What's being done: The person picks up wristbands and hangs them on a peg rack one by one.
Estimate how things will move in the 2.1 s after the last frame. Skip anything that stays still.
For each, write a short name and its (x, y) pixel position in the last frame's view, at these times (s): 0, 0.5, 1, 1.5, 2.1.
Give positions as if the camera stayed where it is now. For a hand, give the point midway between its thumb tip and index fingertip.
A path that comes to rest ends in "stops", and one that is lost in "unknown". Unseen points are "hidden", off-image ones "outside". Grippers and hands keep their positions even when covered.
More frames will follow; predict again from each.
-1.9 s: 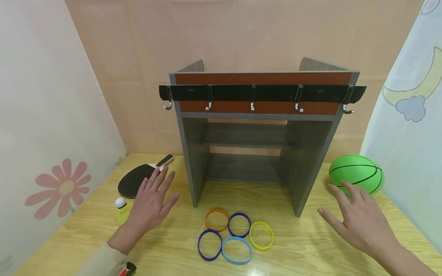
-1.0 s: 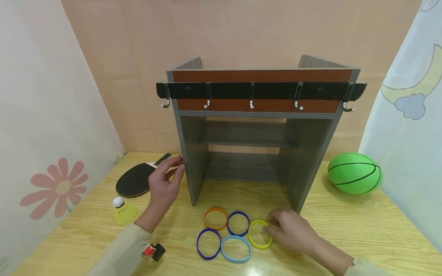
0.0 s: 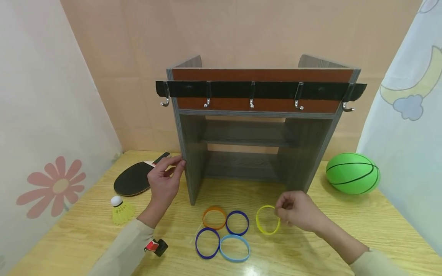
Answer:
yellow wristband: (268, 220) (243, 178) (216, 150) (187, 130) (170, 114)
right hand: (281, 215) (262, 183) (237, 157) (209, 139) (187, 123)

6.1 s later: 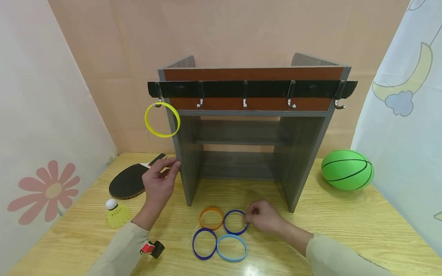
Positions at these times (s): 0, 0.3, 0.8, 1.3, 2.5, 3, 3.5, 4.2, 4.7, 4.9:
dark blue wristband: (235, 222) (239, 221) (241, 220) (240, 213) (224, 171) (205, 144) (200, 120) stops
right hand: (249, 222) (252, 221) (256, 222) (257, 219) (243, 184) (225, 157) (221, 135) (219, 132) (220, 139) (225, 149)

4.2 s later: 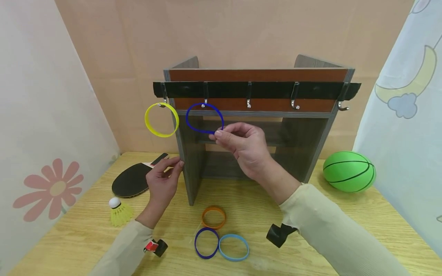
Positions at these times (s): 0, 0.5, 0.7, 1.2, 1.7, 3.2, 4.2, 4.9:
light blue wristband: (234, 248) (234, 248) (234, 248) (234, 248) (234, 248) (234, 248) (237, 247) (244, 247)
right hand: (223, 133) (224, 139) (228, 149) (244, 179) (247, 208) (245, 242) (248, 243) (261, 245)

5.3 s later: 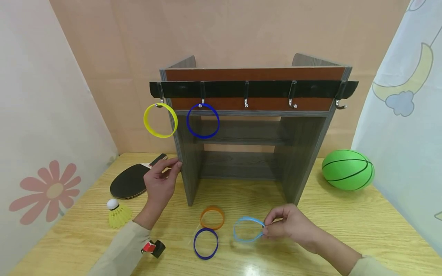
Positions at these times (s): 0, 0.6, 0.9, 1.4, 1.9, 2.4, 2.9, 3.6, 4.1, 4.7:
light blue wristband: (249, 230) (250, 185) (250, 168) (248, 136) (245, 115) (244, 120) stops
right hand: (270, 234) (272, 199) (273, 181) (270, 150) (263, 130) (260, 134) (258, 144) (235, 206) (230, 234) (222, 245)

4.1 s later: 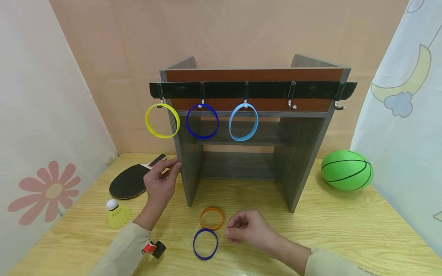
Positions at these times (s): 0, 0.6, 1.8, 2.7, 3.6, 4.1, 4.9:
dark blue wristband: (205, 244) (205, 244) (206, 247) (227, 260) (264, 177) (293, 133) (291, 119)
right hand: (229, 234) (221, 245) (221, 249) (243, 257) (287, 191) (309, 154) (302, 138)

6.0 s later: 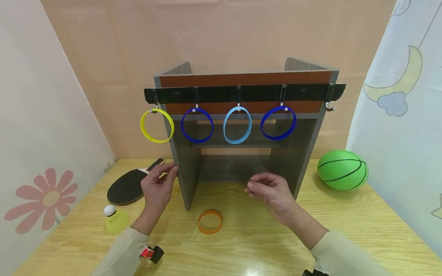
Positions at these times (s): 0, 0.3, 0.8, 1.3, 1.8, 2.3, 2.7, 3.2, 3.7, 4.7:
orange wristband: (210, 222) (210, 222) (210, 222) (210, 222) (211, 222) (218, 228) (235, 223) (266, 198) (311, 154) (330, 121)
right hand: (254, 186) (234, 201) (222, 218) (221, 222) (223, 221) (233, 231) (253, 226) (291, 206) (335, 170) (347, 141)

